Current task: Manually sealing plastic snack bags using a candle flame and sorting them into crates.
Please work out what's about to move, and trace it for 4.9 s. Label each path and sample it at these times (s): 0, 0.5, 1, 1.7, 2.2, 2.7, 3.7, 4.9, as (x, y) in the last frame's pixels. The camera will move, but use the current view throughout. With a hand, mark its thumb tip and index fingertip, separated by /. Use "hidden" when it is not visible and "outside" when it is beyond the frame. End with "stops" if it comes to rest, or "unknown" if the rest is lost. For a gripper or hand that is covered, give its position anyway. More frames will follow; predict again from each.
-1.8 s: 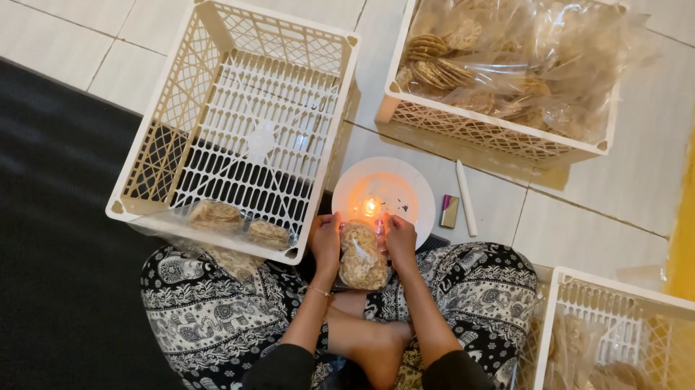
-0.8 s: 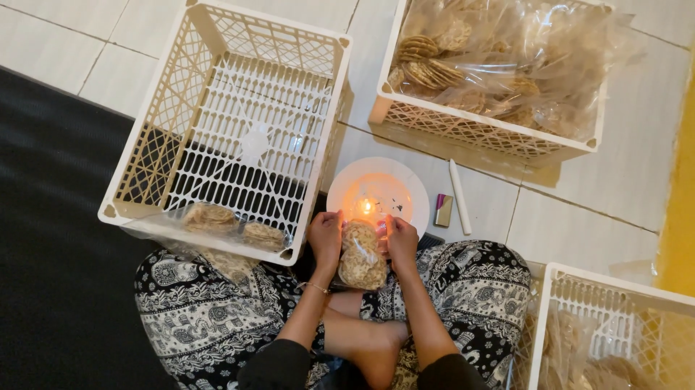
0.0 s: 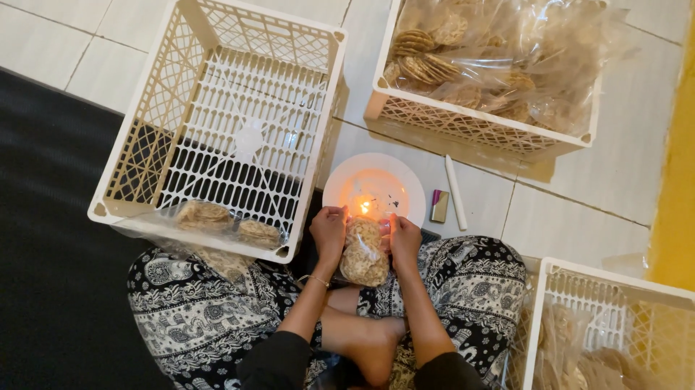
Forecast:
clear plastic bag of round crackers: (365, 252) (366, 252) (365, 254) (353, 268) (355, 266) (359, 269) (367, 274) (369, 273)
left hand: (346, 211)/(345, 214) (348, 209)/(347, 213) (348, 210)/(347, 213) (341, 220)/(341, 222) (358, 240)/(356, 243) (362, 244)/(359, 246) (371, 250)/(366, 250) (373, 252)/(368, 249)
right hand: (394, 216)/(385, 224) (395, 216)/(386, 223) (400, 220)/(391, 225) (394, 243)/(386, 239) (382, 257)/(385, 242) (377, 257)/(383, 244) (386, 260)/(397, 238) (381, 253)/(381, 252)

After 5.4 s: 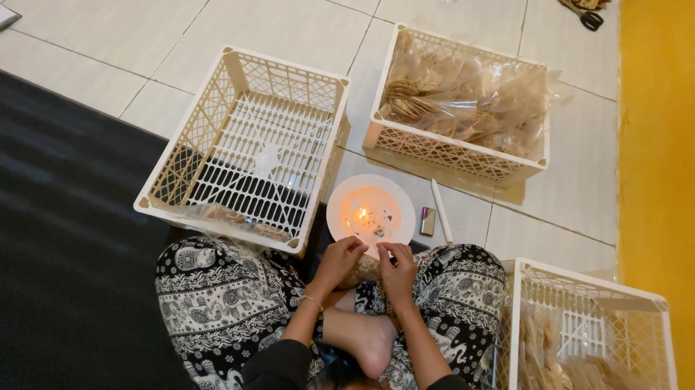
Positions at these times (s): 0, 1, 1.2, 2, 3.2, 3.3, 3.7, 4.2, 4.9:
clear plastic bag of round crackers: (366, 268) (363, 264) (365, 264) (362, 260) stops
left hand: (369, 250)/(366, 250) (355, 231)/(356, 238) (365, 242)/(359, 247) (363, 237)/(349, 246) (350, 243)/(340, 238) (349, 244)/(341, 237) (351, 248)/(346, 243) (350, 245)/(345, 248) (356, 244)/(342, 235)
right hand: (382, 245)/(378, 245) (398, 235)/(388, 236) (398, 233)/(389, 236) (387, 231)/(383, 234) (366, 233)/(364, 231) (367, 234)/(366, 230) (373, 237)/(374, 229) (376, 230)/(372, 229) (376, 228)/(377, 228)

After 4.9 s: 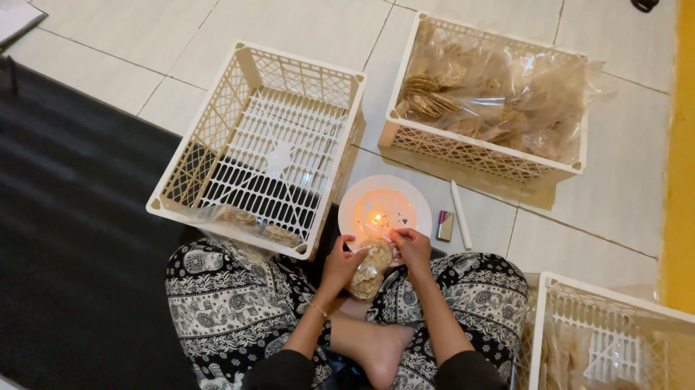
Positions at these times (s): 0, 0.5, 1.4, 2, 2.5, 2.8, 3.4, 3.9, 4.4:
clear plastic bag of round crackers: (370, 269) (372, 264) (374, 260) (371, 268) (367, 269) (365, 273) (372, 294) (372, 301) (370, 302)
left hand: (369, 250)/(355, 240) (368, 243)/(355, 237) (372, 240)/(358, 234) (372, 250)/(361, 242) (355, 269)/(356, 260) (352, 271)/(351, 261) (374, 285)/(374, 283) (373, 292)/(373, 288) (376, 294)/(374, 287)
right hand: (391, 232)/(393, 232) (391, 229)/(393, 225) (392, 225)/(395, 221) (393, 231)/(395, 227) (383, 255)/(383, 246) (381, 265)/(380, 260) (381, 284)/(381, 274) (381, 290)/(382, 281) (379, 294)/(382, 276)

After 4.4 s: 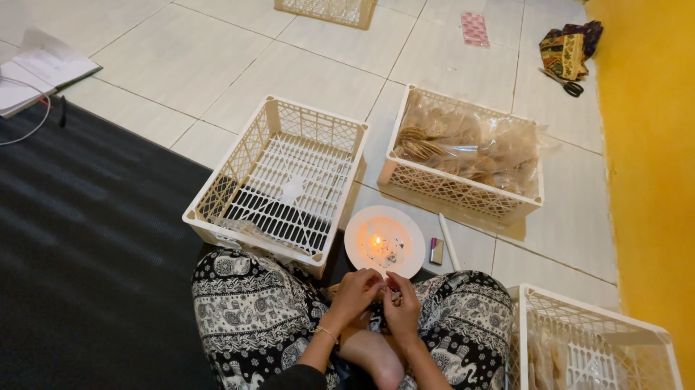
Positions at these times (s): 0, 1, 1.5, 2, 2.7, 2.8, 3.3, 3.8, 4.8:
clear plastic bag of round crackers: (378, 295) (375, 292) (374, 291) (384, 281) stops
left hand: (383, 285)/(381, 281) (371, 272)/(372, 270) (365, 262)/(367, 259) (384, 277)/(376, 271) (384, 280)/(376, 276) (385, 278)/(376, 275) (390, 273)/(382, 273) (397, 272)/(384, 276) (391, 271)/(379, 278)
right hand: (385, 289)/(388, 271) (384, 289)/(389, 280) (396, 283)/(391, 278) (404, 252)/(395, 256) (407, 253)/(401, 253) (406, 253)/(401, 253) (408, 256)/(402, 246) (406, 261)/(398, 256) (409, 258)/(400, 253)

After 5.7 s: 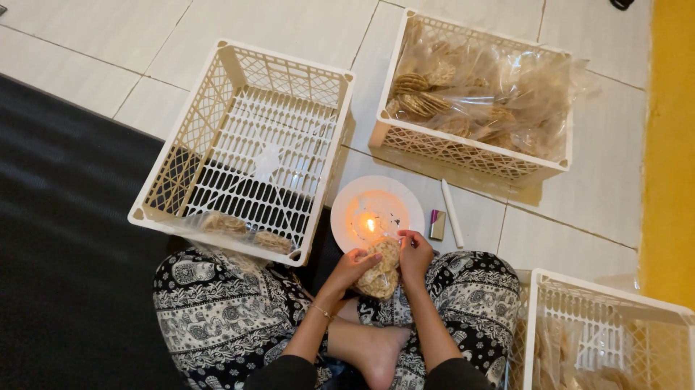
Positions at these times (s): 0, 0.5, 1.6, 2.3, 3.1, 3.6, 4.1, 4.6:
clear plastic bag of round crackers: (379, 269) (374, 275) (360, 298) (362, 314) (369, 314) (372, 314) (372, 316) (369, 312)
left hand: (385, 255)/(373, 257) (391, 273)/(374, 267) (367, 305)/(361, 278) (367, 304)/(367, 302) (373, 309)/(372, 305) (372, 309)/(373, 308) (375, 311)/(375, 305) (375, 304)/(379, 298)
right hand: (406, 239)/(398, 232) (409, 249)/(401, 238) (371, 300)/(371, 292) (372, 304)/(374, 296) (380, 308)/(385, 285) (378, 308)/(378, 294) stops

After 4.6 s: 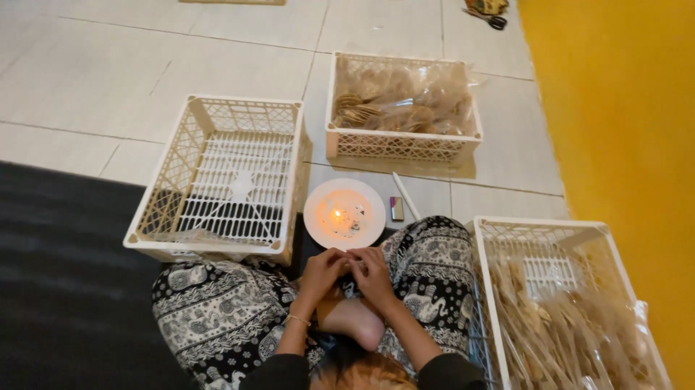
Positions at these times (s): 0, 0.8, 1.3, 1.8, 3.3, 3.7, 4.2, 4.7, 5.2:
clear plastic bag of round crackers: (343, 271) (388, 270) (588, 272) (545, 290) (540, 283) hidden hidden hidden hidden
clear plastic bag of round crackers: (237, 242) (237, 242) (237, 242) (237, 242) (237, 242) (237, 242) (237, 242) (235, 241) (294, 250)
left hand: (347, 263)/(350, 259) (323, 246)/(330, 247) (327, 254)/(333, 252) (325, 258)/(329, 255) (324, 247)/(330, 246) (245, 242)/(248, 234) (199, 255)/(180, 231) (233, 250)/(241, 239) (262, 235)/(270, 225)
right hand: (349, 260)/(347, 252) (398, 278)/(403, 261) (580, 276)/(586, 283) (538, 271)/(548, 293) (555, 253)/(542, 253) (485, 220)/(481, 212) (379, 251)/(374, 243) (368, 249)/(364, 245) (300, 285)/(309, 228)

